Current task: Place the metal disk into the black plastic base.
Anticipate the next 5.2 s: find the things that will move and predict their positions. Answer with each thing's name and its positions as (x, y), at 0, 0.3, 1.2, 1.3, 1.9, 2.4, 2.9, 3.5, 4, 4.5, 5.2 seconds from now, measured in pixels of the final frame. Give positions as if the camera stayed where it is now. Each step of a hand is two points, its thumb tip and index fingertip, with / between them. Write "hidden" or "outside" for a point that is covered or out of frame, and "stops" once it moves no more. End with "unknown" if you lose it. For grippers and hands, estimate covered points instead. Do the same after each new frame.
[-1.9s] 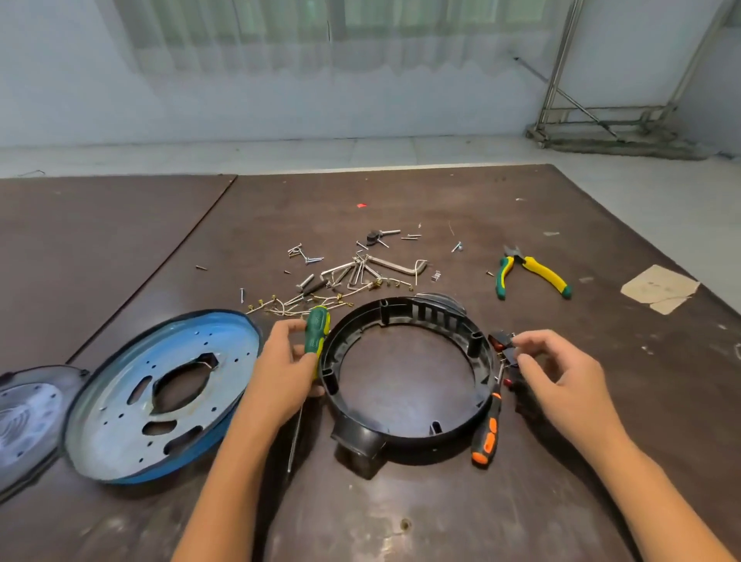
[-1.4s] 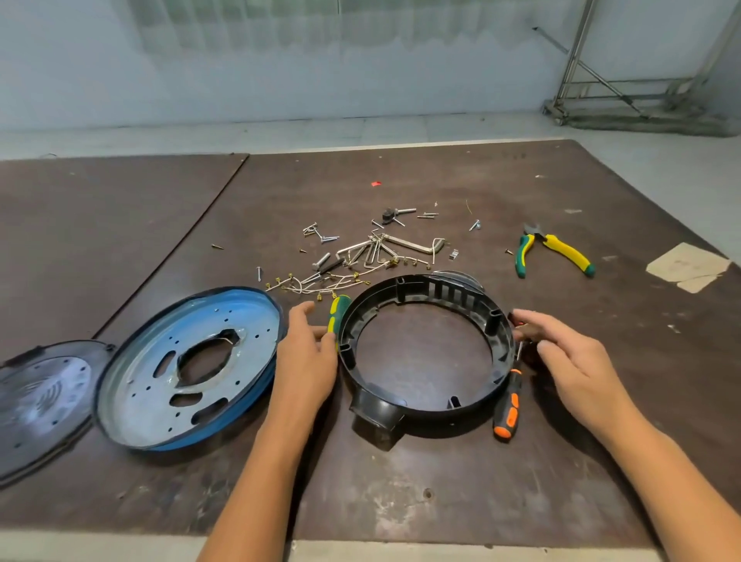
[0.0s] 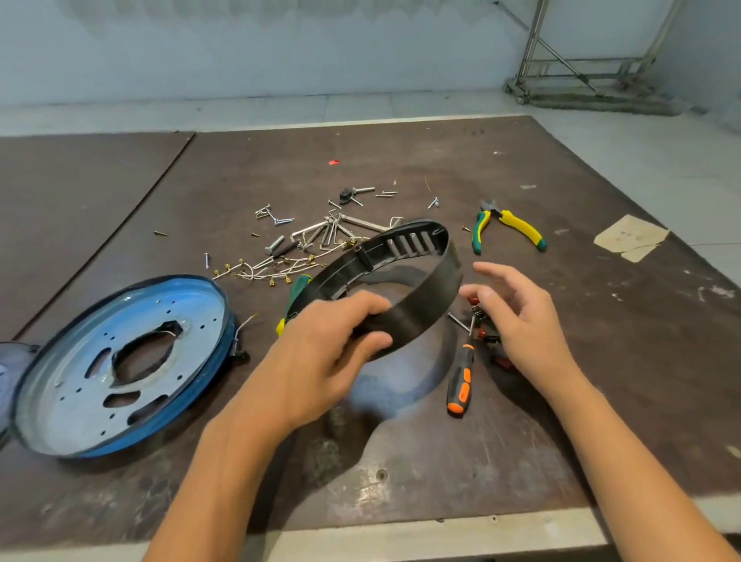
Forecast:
black plastic ring base: (376, 290) (392, 274) (354, 222) (330, 214) (395, 263) (381, 314) (370, 322) (365, 333) (378, 388) stops
blue and silver metal disk: (125, 364) (125, 364) (125, 364) (125, 364) (125, 364) (125, 364) (125, 364) (125, 364) (125, 364) (125, 357) (329, 245)
black and orange screwdriver: (463, 374) (463, 374) (463, 374) (463, 374) (463, 374) (463, 374) (498, 371) (494, 366) (502, 346) (495, 322) (472, 330)
small silver screw: (459, 322) (459, 322) (459, 322) (459, 322) (459, 322) hidden hidden hidden (472, 315) hidden hidden
left hand: (390, 335)/(396, 320) (358, 334)/(374, 315) (308, 235)/(316, 204) (280, 226)/(289, 202) (360, 286)/(372, 259) (374, 365)/(385, 355) (367, 386)/(378, 377) (364, 394)/(374, 389) (357, 362)/(366, 347) (211, 383)/(206, 362) (300, 349)/(338, 332)
right hand: (483, 289)/(474, 265) (519, 240)/(469, 244) (455, 250)/(437, 230) (458, 251)/(438, 232) (467, 260)/(463, 237) (456, 338)/(460, 303) (475, 332)/(457, 282) (456, 329)/(458, 326) (480, 307)/(478, 311) (496, 276)/(477, 265) (457, 257)/(436, 265)

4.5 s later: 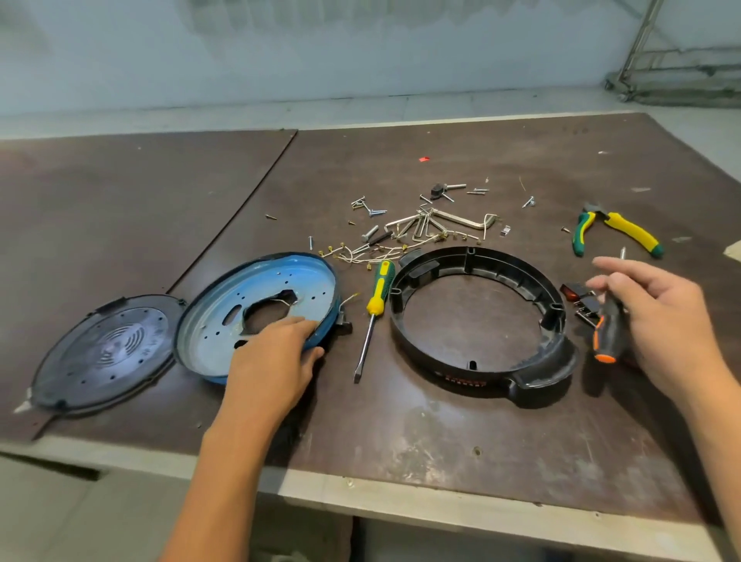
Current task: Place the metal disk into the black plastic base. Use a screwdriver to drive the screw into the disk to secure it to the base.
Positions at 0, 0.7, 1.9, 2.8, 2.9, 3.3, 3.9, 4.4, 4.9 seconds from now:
blue and silver metal disk: (259, 315) (449, 231) (479, 288) (481, 298) stops
black and orange screwdriver: (611, 321) (605, 314) (651, 332) (642, 331) (636, 321) (530, 319) (515, 321) (563, 335) (553, 329)
small silver screw: hidden hidden hidden hidden (581, 281) (482, 349) (475, 354) hidden hidden
left hand: (325, 346)/(321, 328) (409, 324)/(446, 313) (471, 358)/(471, 355) (469, 380)/(473, 371) (468, 380)/(471, 372) (475, 381)/(463, 365) (478, 380)/(474, 364) stops
right hand: (610, 276)/(590, 263) (576, 251)/(550, 258) (607, 291)/(599, 268) (601, 274)/(580, 268) (587, 264)/(569, 258) (479, 344)/(471, 337) (470, 349)/(465, 353) (534, 313)/(493, 306) (526, 297)/(502, 289)

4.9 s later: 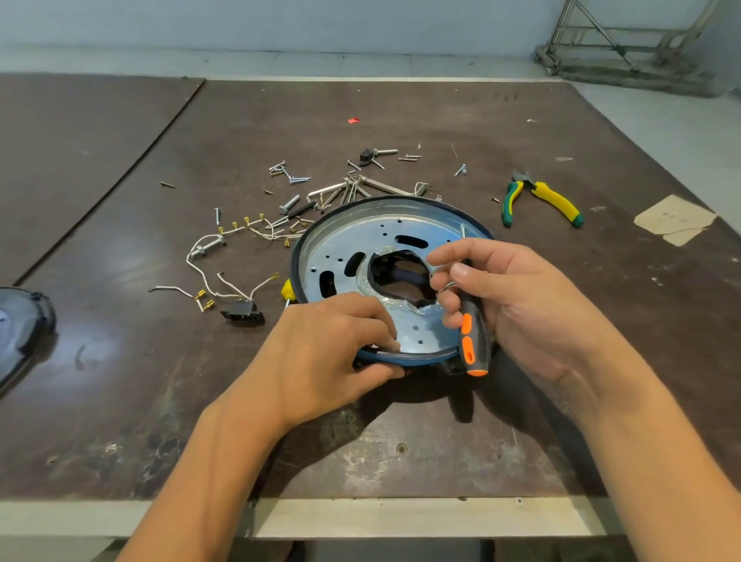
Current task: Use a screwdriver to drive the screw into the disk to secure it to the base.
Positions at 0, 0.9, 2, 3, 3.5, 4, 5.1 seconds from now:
black and orange screwdriver: (471, 324) (506, 234) (453, 262) (409, 267) (409, 269) (419, 268) (410, 272)
left hand: (401, 370)/(394, 357) (403, 368)/(396, 355) (404, 369)/(393, 354) (409, 321)/(406, 322) (417, 318)/(407, 321) (418, 316)/(408, 323) (417, 322)/(407, 316)
right hand: (452, 274)/(425, 266) (468, 242)/(456, 251) (413, 273)/(423, 289) (414, 233)/(387, 223) (405, 238)/(394, 218) (406, 225)/(406, 231) (405, 233)/(407, 223)

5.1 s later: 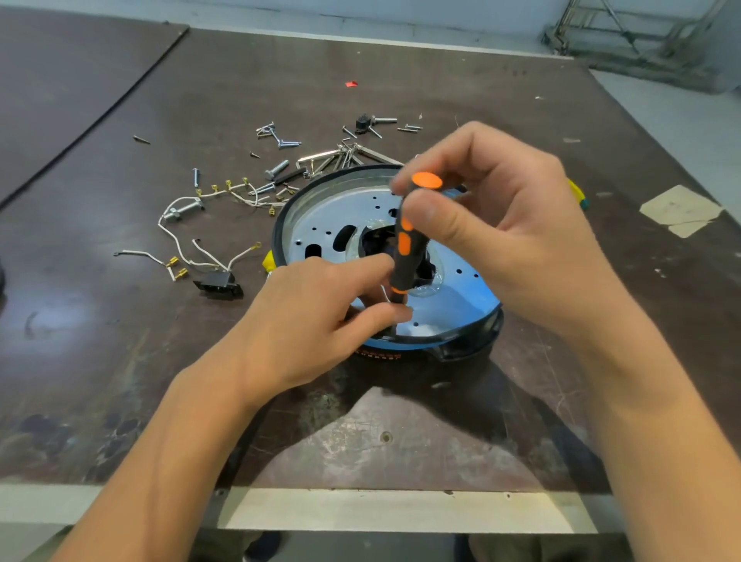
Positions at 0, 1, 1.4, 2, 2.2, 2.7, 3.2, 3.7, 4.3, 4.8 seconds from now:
left hand: (413, 301)/(400, 295) (410, 305)/(397, 309) (412, 302)/(395, 307) (408, 301)/(400, 308) (411, 304)/(403, 310) (416, 301)/(397, 313) (414, 287)/(396, 305) (412, 284)/(381, 319) (419, 297)/(402, 308) (415, 295)/(393, 309)
right hand: (405, 196)/(408, 186) (421, 184)/(400, 201) (410, 190)/(400, 192) (430, 185)/(389, 175) (389, 211)/(428, 197) (385, 209)/(400, 190) (406, 191)/(393, 177) (442, 182)/(394, 171) (415, 193)/(405, 194) (378, 229)/(400, 194)

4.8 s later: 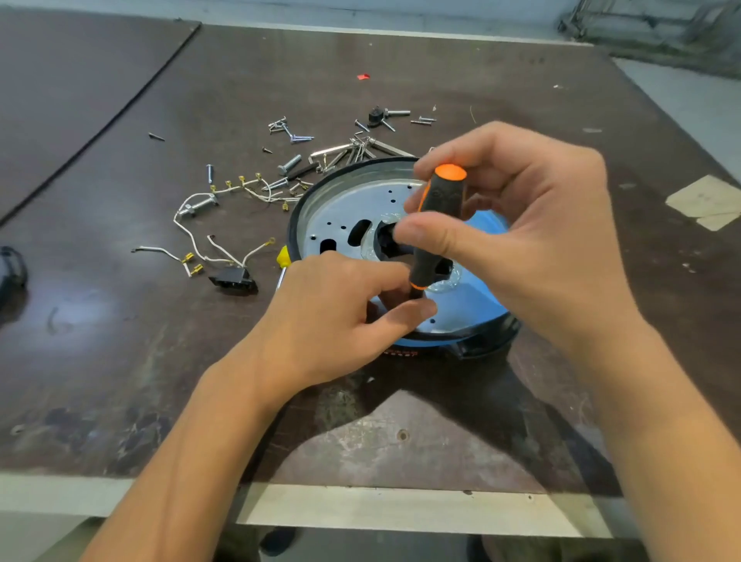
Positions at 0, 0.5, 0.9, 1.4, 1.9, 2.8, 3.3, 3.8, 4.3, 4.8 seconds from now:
black and orange screwdriver: (432, 234) (424, 238) (433, 241) (435, 237) (447, 239) (426, 236) (423, 236) (411, 241) (416, 238) (420, 239)
left hand: (435, 291)/(410, 305) (433, 292)/(410, 309) (433, 293)/(413, 309) (433, 292)/(418, 308) (430, 295)/(414, 312) (430, 290)/(416, 303) (433, 288)/(426, 300) (435, 290)/(421, 312) (432, 295)/(425, 311) (432, 293)/(415, 309)
right hand: (398, 223)/(420, 187) (405, 210)/(419, 181) (415, 202)/(423, 179) (444, 193)/(408, 163) (458, 193)/(406, 159) (428, 192)/(404, 166) (441, 183)/(400, 171) (422, 201)/(395, 159) (421, 190)/(401, 169) (418, 202)/(403, 177)

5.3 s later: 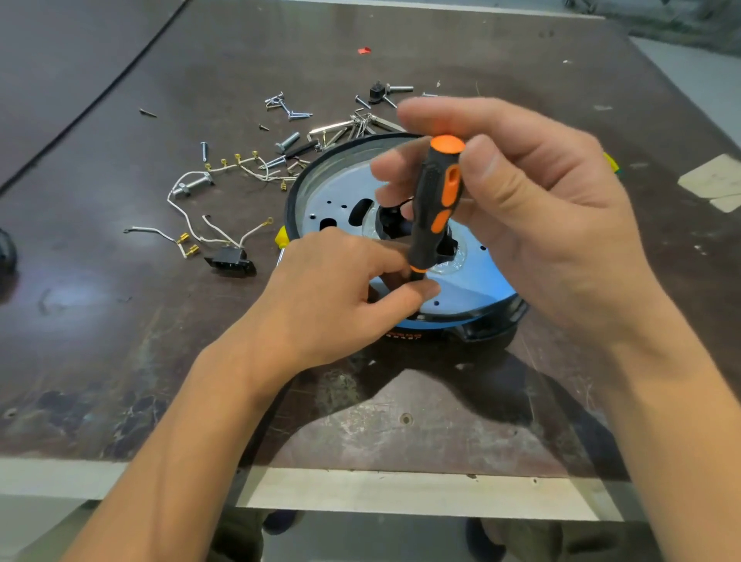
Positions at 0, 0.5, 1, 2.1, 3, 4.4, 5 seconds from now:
black and orange screwdriver: (433, 211) (431, 211) (440, 214) (427, 218) (433, 210) (447, 209) (480, 178)
left hand: (438, 275)/(425, 290) (438, 276)/(424, 291) (436, 276)/(426, 288) (427, 280)/(422, 290) (429, 279)/(422, 292) (430, 279)/(424, 294) (457, 342)/(431, 293)
right hand: (457, 156)/(411, 131) (448, 149)/(410, 126) (436, 164)/(441, 140) (418, 174)/(417, 142) (411, 172)/(424, 148) (447, 156)/(434, 153) (482, 131)/(490, 127)

